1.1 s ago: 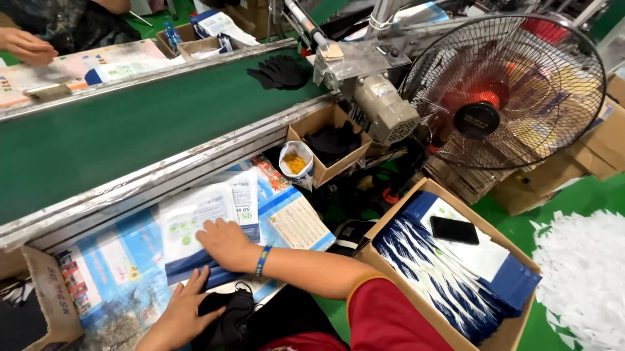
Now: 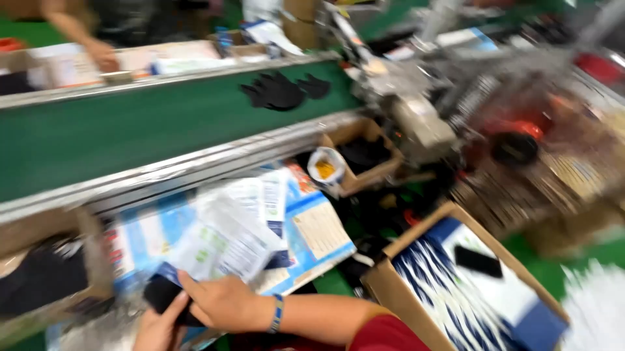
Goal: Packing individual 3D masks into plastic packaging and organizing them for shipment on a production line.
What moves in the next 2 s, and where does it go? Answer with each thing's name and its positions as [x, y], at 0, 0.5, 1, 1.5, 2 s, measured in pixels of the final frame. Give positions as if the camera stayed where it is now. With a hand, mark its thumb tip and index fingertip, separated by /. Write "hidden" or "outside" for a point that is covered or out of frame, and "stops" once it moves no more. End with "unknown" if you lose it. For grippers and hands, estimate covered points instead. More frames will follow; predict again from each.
white and blue plastic mask pouch: [221, 250] [235, 338] [242, 314] [256, 312] [262, 311]
left hand: [182, 295]/[184, 282] [213, 312]/[219, 296] [225, 311]/[213, 281] [235, 317]/[228, 320] [245, 313]/[233, 307]
right hand: [194, 308]/[183, 274] outside/[177, 311] [244, 297]/[238, 294] [279, 282]/[273, 281] [271, 294]/[267, 291]

